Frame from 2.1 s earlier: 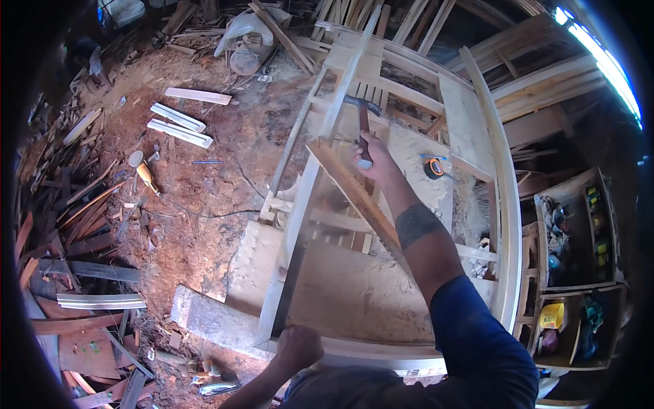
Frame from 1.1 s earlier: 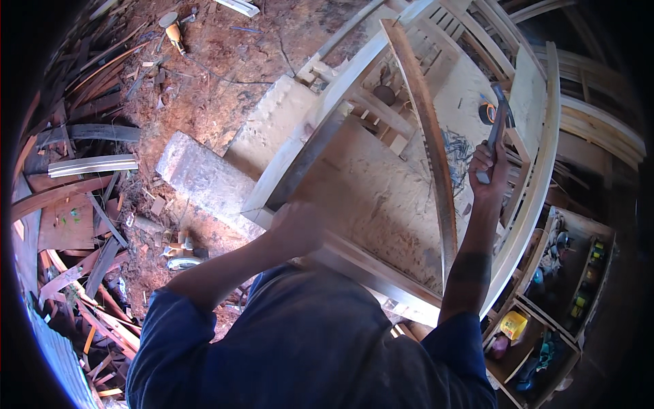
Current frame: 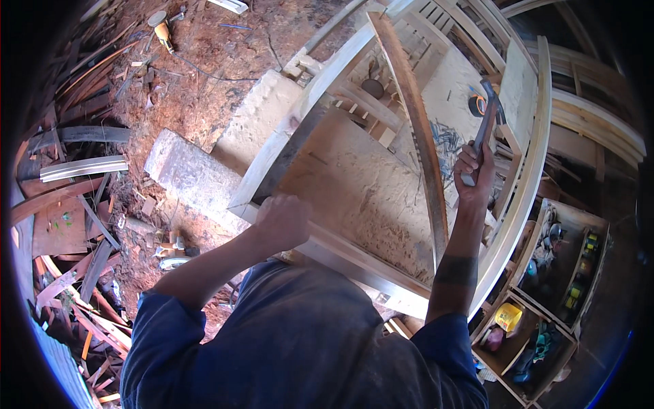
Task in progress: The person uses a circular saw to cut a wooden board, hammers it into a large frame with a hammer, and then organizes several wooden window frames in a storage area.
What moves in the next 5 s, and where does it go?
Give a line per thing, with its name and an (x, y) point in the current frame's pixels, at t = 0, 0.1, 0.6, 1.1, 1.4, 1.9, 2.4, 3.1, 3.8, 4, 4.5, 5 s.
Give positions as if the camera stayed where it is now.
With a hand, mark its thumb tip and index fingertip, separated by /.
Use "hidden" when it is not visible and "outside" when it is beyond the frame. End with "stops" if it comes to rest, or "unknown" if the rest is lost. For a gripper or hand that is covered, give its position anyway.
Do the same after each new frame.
claw hammer: (483, 131) (484, 131) (481, 119) (461, 80) (453, 44) (438, 26) (462, 64) (515, 128) (500, 126) (497, 126) (491, 127) (499, 139)
right hand: (485, 142)/(472, 142) (485, 142)/(472, 142) (482, 131)/(469, 132) (461, 86)/(453, 90) (450, 40)/(443, 44) (438, 29)/(433, 33) (465, 68)/(459, 73) (517, 139)/(504, 135) (503, 137)/(490, 134) (499, 137)/(487, 134) (493, 138)/(480, 135) (489, 146)/(486, 147)

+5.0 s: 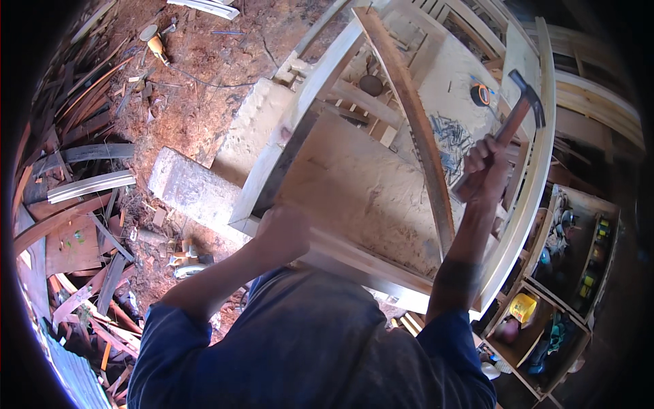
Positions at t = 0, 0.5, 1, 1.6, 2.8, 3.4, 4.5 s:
claw hammer: (504, 135) (506, 147) (501, 150) (441, 107) (419, 7) outside (431, 35)
left hand: (302, 234)/(299, 234) (304, 231)/(299, 233) (316, 155)/(312, 159) (360, 12)/(356, 25) (361, 12)/(360, 24) (357, 13)/(357, 22) (363, 8)/(365, 17)
right hand: (494, 143)/(490, 144) (489, 154)/(485, 156) (485, 151)/(480, 147) (438, 114)/(437, 117) (433, 16)/(442, 13) outside (446, 48)/(455, 49)

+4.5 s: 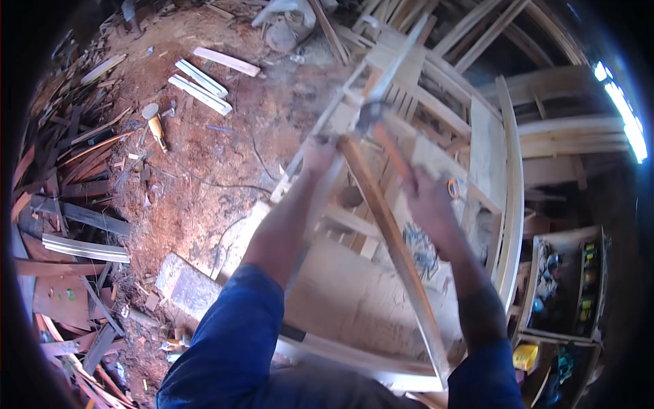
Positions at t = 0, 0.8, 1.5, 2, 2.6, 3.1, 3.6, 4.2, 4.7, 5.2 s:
claw hammer: (399, 162) (451, 120) (396, 215) (469, 337) (438, 304) (423, 300) stops
metal try square: (293, 281) (293, 281) (293, 281) (288, 281) (393, 331) (386, 330) hidden hidden hidden hidden
left hand: (341, 132)/(342, 139) (318, 225)/(302, 197) (317, 220)/(304, 195) (306, 324)/(304, 316) (378, 347)/(377, 341) (360, 353)/(356, 348) outside (165, 378)/(167, 374) (134, 298)/(137, 298) (116, 191)/(119, 193)
right hand: (410, 176)/(418, 172) (435, 154)/(434, 154) (398, 229)/(408, 230) (459, 343)/(458, 347) (436, 312)/(441, 306) (441, 349)/(439, 349) (407, 395)/(415, 391) (191, 377)/(193, 373) (135, 305)/(142, 304) (151, 186)/(159, 188)

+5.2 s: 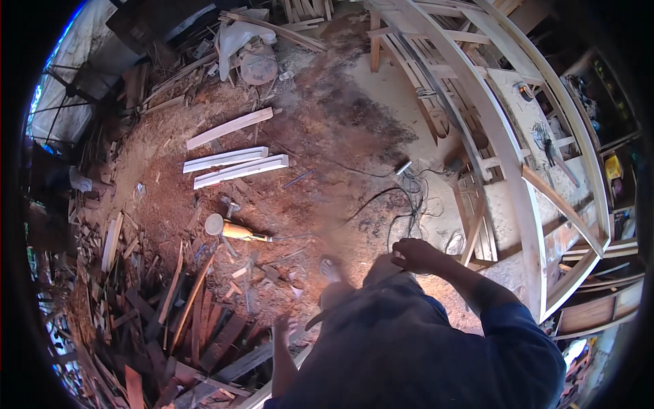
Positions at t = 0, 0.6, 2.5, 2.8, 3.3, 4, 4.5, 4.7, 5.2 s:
left hand: (288, 315)/(291, 313) (270, 144)/(273, 145) outside outside outside outside outside outside outside
right hand: (393, 261)/(398, 255) (360, 138)/(366, 137) outside outside outside outside outside outside outside

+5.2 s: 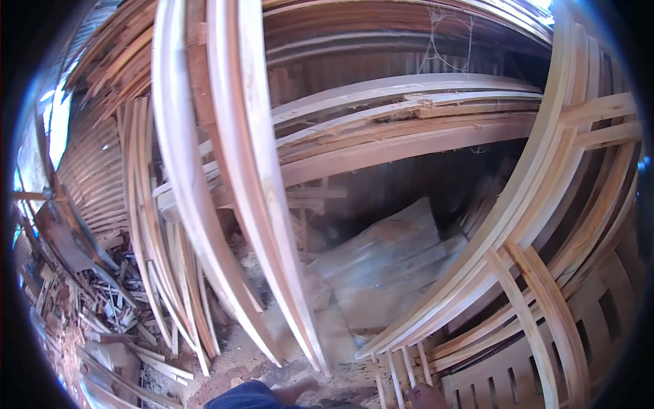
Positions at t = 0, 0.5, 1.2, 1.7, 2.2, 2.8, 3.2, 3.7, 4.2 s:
wooden window frame: (526, 317) (526, 317) (526, 317) (526, 317) (526, 317) (545, 356) (539, 346) (541, 350) (541, 358)
wooden window frame: (552, 305) (552, 305) (552, 305) (552, 305) (552, 305) (552, 305) (577, 313) (582, 317) (581, 334)
left hand: (323, 381)/(323, 382) outside (260, 408)/(267, 406) (294, 384)/(297, 381) (444, 350)/(444, 346) (559, 278)/(560, 271) (550, 282)/(544, 281) (550, 281)/(542, 282) (549, 281)/(539, 281)
right hand: (411, 394)/(413, 392) outside outside outside outside/(511, 406) (563, 377)/(572, 374) (563, 380)/(562, 382) (560, 380)/(559, 383) (559, 380)/(557, 385)

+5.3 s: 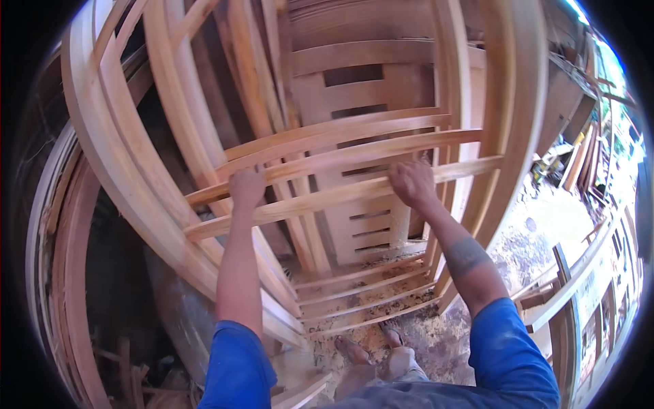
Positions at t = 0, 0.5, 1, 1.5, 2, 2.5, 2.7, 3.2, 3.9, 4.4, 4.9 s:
wooden window frame: (347, 193) (346, 243) (358, 267) (338, 277) (342, 260) (346, 273) (348, 275) (344, 286) (337, 283) (338, 283) (339, 292)
wooden window frame: (337, 162) (333, 195) (345, 213) (326, 220) (327, 203) (338, 208) (339, 213) (341, 223) (337, 223) (335, 222) (328, 229)
wooden window frame: (335, 136) (335, 136) (329, 140) (325, 146) (328, 178) (337, 184) (339, 186) (337, 190) (327, 191) (330, 187) (328, 192)
wooden window frame: (333, 125) (333, 125) (333, 125) (333, 125) (333, 125) (333, 125) (333, 125) (324, 129) (325, 152) (326, 163) (325, 166)
left hand: (257, 163)/(254, 175) (256, 200)/(256, 209) (254, 219)/(253, 227) (253, 225)/(253, 233) (252, 208)/(248, 198) (265, 189)/(257, 185) (303, 193)/(290, 199) (296, 202)/(282, 200) (293, 200)/(281, 201) (292, 197)/(282, 196) (301, 163)/(281, 158)
right hand: (394, 172)/(399, 179) (418, 201)/(427, 210) (332, 146)/(340, 128) (326, 142)/(342, 137) (341, 163)/(354, 169) (342, 170)/(365, 183) (340, 162)/(361, 172) (319, 130)/(332, 124) (323, 138)/(342, 144) (330, 153)/(351, 160) (338, 154)/(359, 163)

